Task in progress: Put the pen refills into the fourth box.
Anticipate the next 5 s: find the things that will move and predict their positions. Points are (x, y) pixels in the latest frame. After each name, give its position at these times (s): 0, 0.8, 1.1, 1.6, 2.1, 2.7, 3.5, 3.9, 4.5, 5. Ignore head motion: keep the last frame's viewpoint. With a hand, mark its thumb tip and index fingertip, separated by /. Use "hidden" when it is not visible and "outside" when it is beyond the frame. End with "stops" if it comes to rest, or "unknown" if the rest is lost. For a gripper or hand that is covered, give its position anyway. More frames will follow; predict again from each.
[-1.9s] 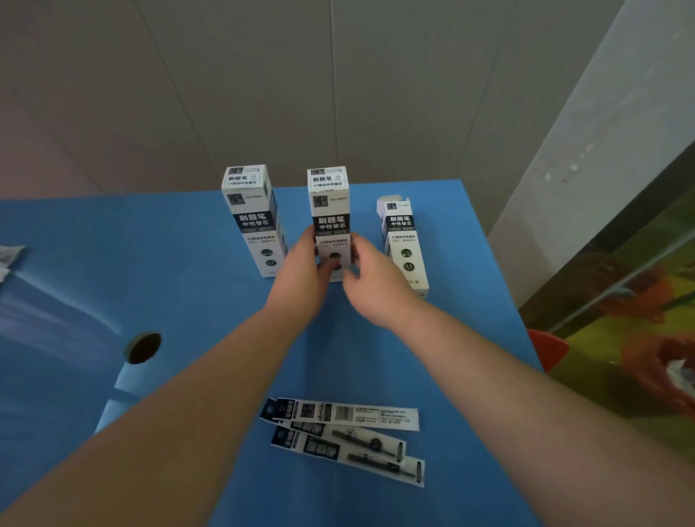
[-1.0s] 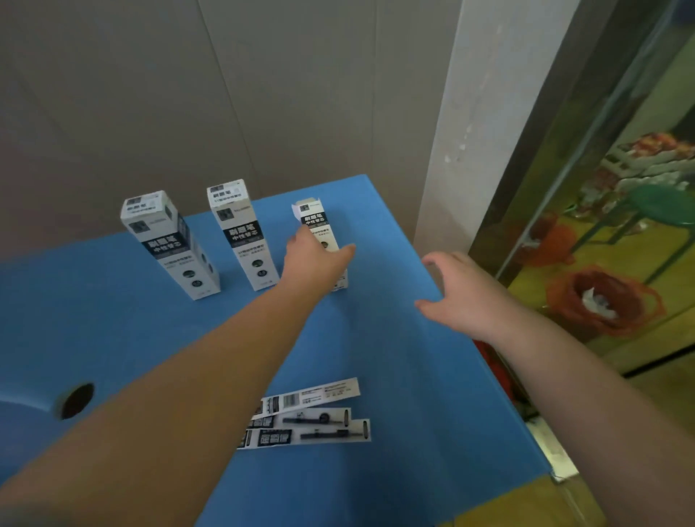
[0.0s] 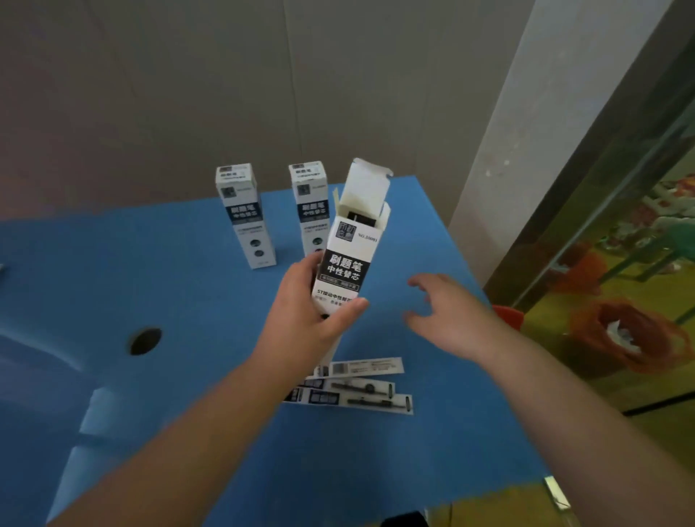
white and black refill box with open flap: (342, 277) (225, 341) (223, 345) (216, 352) (214, 344) (242, 333) (259, 327) (269, 324) (338, 299) (338, 297)
bunch of three packaged pen refills: (350, 388) (327, 386) (325, 388) (323, 382) (325, 330) (336, 295) (281, 281) (271, 313) (333, 270) (332, 271)
left hand: (364, 298)/(340, 255) (238, 363)/(204, 320) (235, 366)/(201, 322) (229, 373)/(189, 335) (223, 367)/(186, 323) (246, 374)/(212, 325) (260, 370)/(232, 317) (279, 364)/(243, 328) (349, 320)/(330, 279) (347, 331)/(314, 265)
right hand: (401, 313)/(407, 279) (333, 392)/(335, 382) (335, 403)/(338, 397) (349, 396)/(339, 384) (313, 345)/(310, 348) (323, 288)/(312, 290) (261, 291)/(264, 286) (265, 288)/(261, 283) (367, 255)/(366, 244) (379, 290)/(373, 284)

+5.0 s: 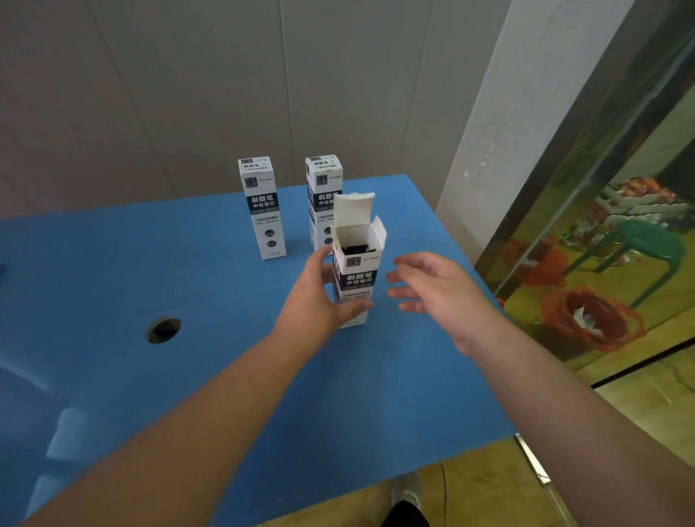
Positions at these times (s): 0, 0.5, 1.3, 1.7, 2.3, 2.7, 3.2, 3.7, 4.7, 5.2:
left hand: (370, 305)/(335, 248) (276, 356)/(252, 299) outside outside outside outside outside outside outside outside
right hand: (401, 265)/(393, 261) (362, 355)/(355, 330) (55, 481)/(71, 406) outside outside outside outside outside outside outside/(162, 454)

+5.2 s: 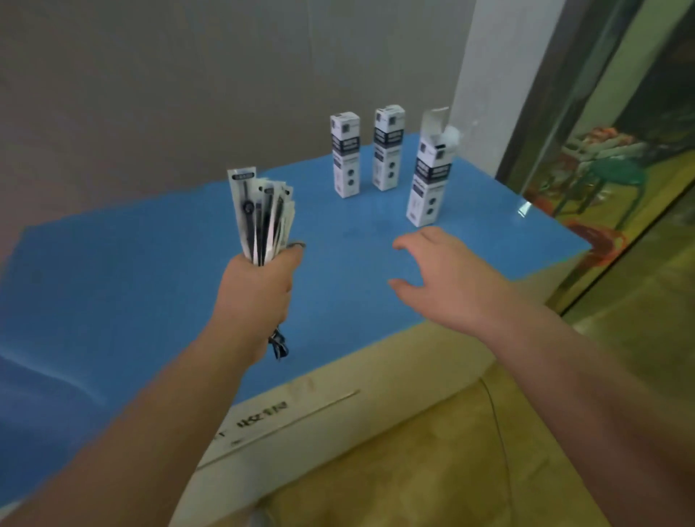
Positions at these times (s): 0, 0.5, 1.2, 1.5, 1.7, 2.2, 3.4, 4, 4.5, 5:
white and black refill box with open flap: (431, 179) (431, 179) (431, 179) (431, 179) (431, 179) (431, 179) (405, 190) (392, 196) stops
large bundle of packaged pen refills: (264, 255) (388, 207) (463, 219) (457, 223) (458, 219) (453, 217) stops
left hand: (302, 252)/(290, 270) (402, 212)/(386, 220) (461, 233)/(454, 232) (466, 241)/(438, 229) (461, 231)/(426, 223) (456, 173)/(402, 145) (417, 194)/(411, 167) (407, 199)/(394, 174) (407, 201)/(393, 177) (405, 200)/(389, 180)
right hand: (391, 275)/(394, 239) (485, 229)/(482, 199) (512, 209)/(508, 188) (500, 199)/(491, 179) (490, 201)/(479, 182) (467, 221)/(457, 207) (455, 237)/(446, 235) (459, 240)/(460, 234) (466, 220)/(456, 222) (446, 213)/(449, 220)

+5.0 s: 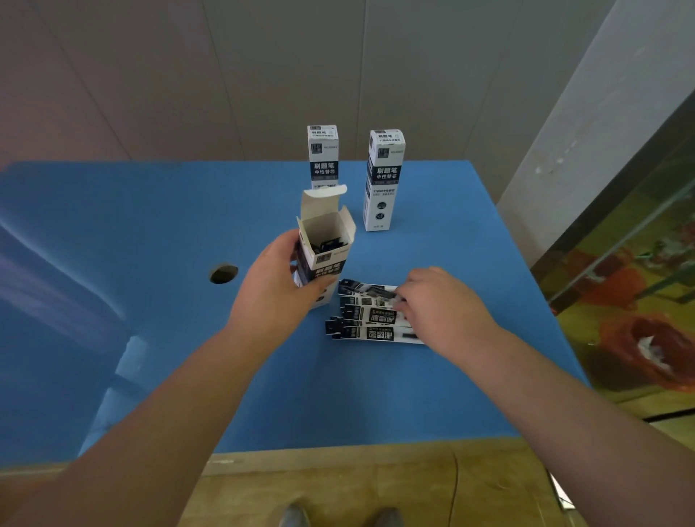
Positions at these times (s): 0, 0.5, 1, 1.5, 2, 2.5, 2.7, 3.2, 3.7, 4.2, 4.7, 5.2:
white and black refill box with open flap: (323, 261) (323, 256) (335, 257) (336, 263) (333, 257) (332, 261) (334, 262) (332, 262) (337, 259) stops
pair of packaged pen refills: (391, 294) (435, 254) (468, 198) (392, 217) (345, 243) (343, 245) (345, 247) (343, 246) (348, 243) hidden hidden hidden
pair of packaged pen refills: hidden hidden hidden hidden (396, 294) (390, 297) (390, 302) (395, 294) (435, 245) (472, 205) (449, 200) (412, 208)
left hand: (332, 274)/(319, 241) (331, 272)/(318, 239) (341, 277)/(329, 240) (342, 283)/(336, 244) (337, 277)/(326, 237) (335, 281)/(325, 240) (337, 280)/(326, 241) (337, 280)/(324, 240) (341, 278)/(328, 241) (349, 280)/(334, 243) stops
right hand: (401, 301)/(404, 310) (413, 265)/(419, 274) (431, 209)/(423, 216) (362, 233)/(359, 220) (390, 262)/(388, 241) (393, 309)/(402, 297) (390, 308)/(393, 292) (403, 295)/(413, 302) (414, 258)/(423, 267) (432, 208)/(430, 221) (402, 211)/(404, 232) (364, 232)/(374, 238)

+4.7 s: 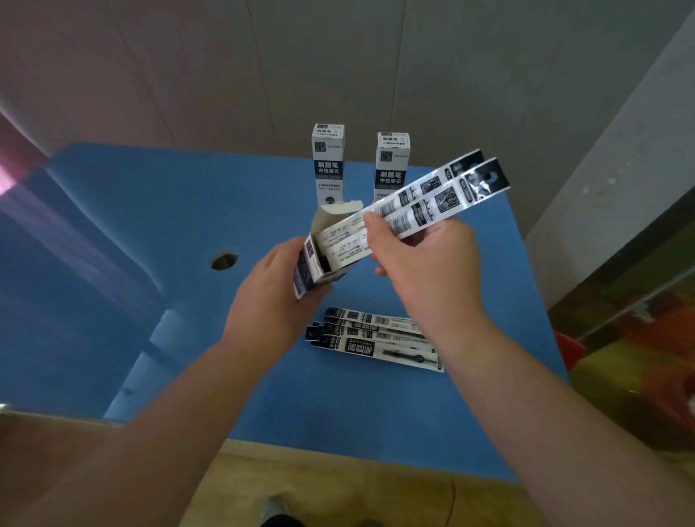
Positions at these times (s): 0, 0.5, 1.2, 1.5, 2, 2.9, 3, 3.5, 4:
pair of packaged pen refills: (415, 209) (379, 214) (358, 225) (346, 237) (338, 247) hidden hidden hidden hidden
pair of packaged pen refills: hidden hidden hidden hidden hidden (375, 320) (376, 317) (391, 299) (401, 278)
right hand: (372, 216)/(373, 238) (333, 233)/(345, 241) (334, 231)/(345, 225) (335, 233)/(342, 229) (349, 225)/(343, 219) (391, 324)/(390, 326) (390, 322)/(391, 325) (393, 298)/(403, 312) (384, 286)/(384, 281)

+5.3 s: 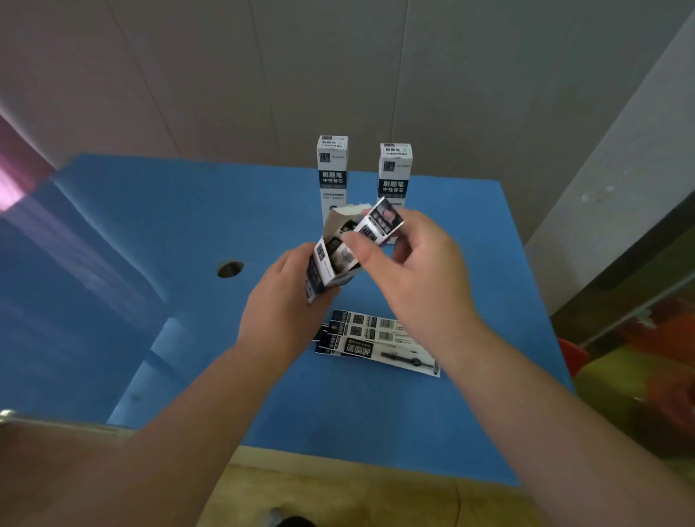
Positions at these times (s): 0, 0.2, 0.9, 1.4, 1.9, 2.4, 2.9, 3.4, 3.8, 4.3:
pair of packaged pen refills: (367, 233) (351, 249) (344, 243) (337, 253) hidden hidden hidden hidden hidden hidden
pair of packaged pen refills: hidden hidden hidden (382, 329) (382, 329) (383, 334) (384, 338) (402, 297) (433, 278) (451, 216)
right hand: (353, 232)/(359, 232) (332, 251)/(341, 249) (337, 255)/(342, 256) (336, 249)/(331, 248) (382, 339)/(389, 312) (384, 341)/(392, 328) (385, 341)/(389, 329) (385, 304)/(397, 303) (394, 277)/(404, 288) (393, 221)/(403, 222)

